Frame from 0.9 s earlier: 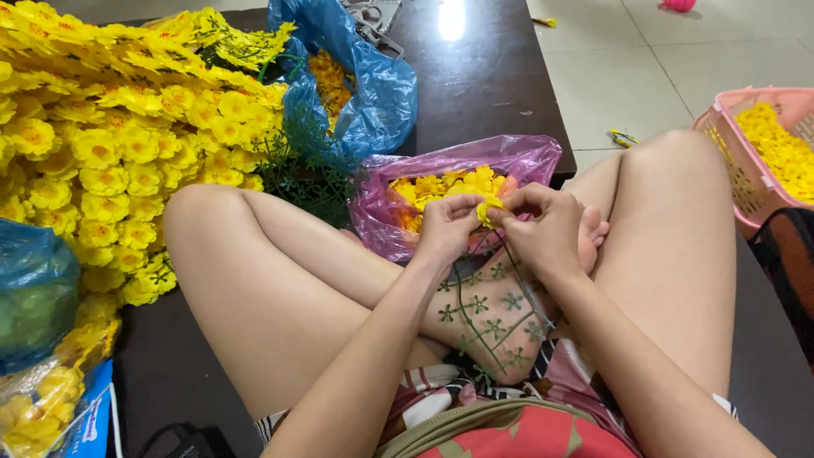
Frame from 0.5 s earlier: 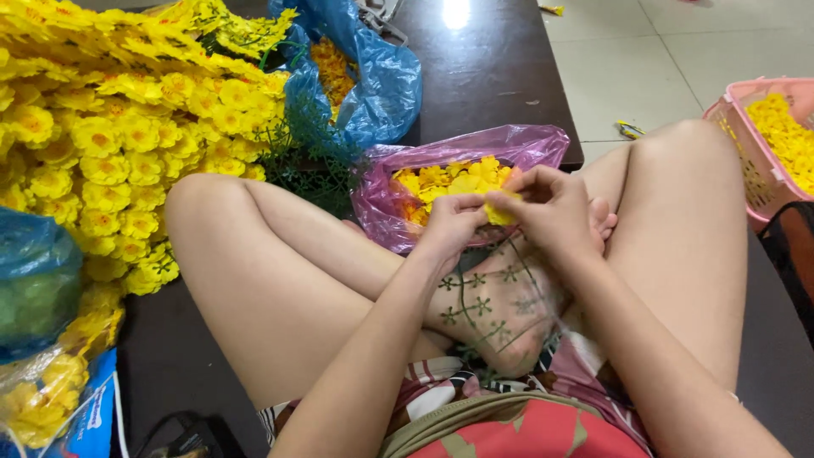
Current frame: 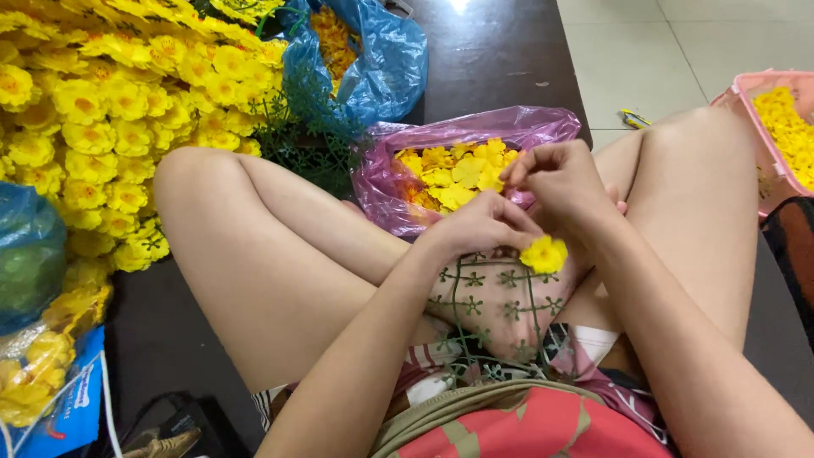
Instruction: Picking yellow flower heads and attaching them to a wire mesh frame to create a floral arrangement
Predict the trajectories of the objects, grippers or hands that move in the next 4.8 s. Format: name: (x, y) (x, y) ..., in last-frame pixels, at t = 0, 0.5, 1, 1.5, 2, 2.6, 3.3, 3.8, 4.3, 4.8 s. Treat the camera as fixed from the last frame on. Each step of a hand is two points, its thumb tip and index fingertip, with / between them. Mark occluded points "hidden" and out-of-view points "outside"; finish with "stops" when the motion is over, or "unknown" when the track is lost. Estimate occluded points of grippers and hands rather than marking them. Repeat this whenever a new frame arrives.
yellow artificial flower head: (544, 254) (536, 240) (528, 225) stops
green plastic mesh frame: (493, 309) (487, 292) stops
left hand: (535, 239)/(542, 230) (395, 196)/(406, 186) (385, 197)/(388, 191) (434, 203)/(426, 180) (411, 196)/(416, 184) (440, 199)/(450, 191) (468, 192)/(459, 179) (484, 169)/(478, 160) (508, 176)/(500, 134) (483, 153)/(478, 153)
right hand: (521, 184)/(508, 183) (427, 194)/(416, 194) (427, 202)/(427, 199) (442, 167)/(452, 165) (493, 162)/(507, 159) (504, 168)/(508, 153) (498, 179)/(502, 164) (500, 167)/(502, 166) (516, 148)/(514, 155) (502, 163)/(506, 165)

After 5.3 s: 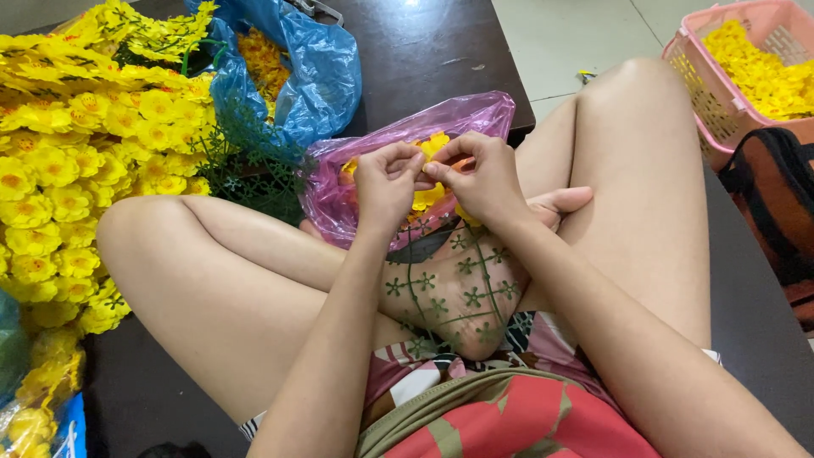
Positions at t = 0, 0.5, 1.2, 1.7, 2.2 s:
left hand: (421, 151)/(424, 149) (431, 156)/(436, 150) (376, 170)/(368, 155) (410, 221)/(405, 193) (389, 172)/(383, 167)
right hand: (424, 167)/(434, 157) (431, 160)/(444, 158) (419, 155)/(418, 146) (428, 155)/(433, 147) (416, 166)/(424, 150)

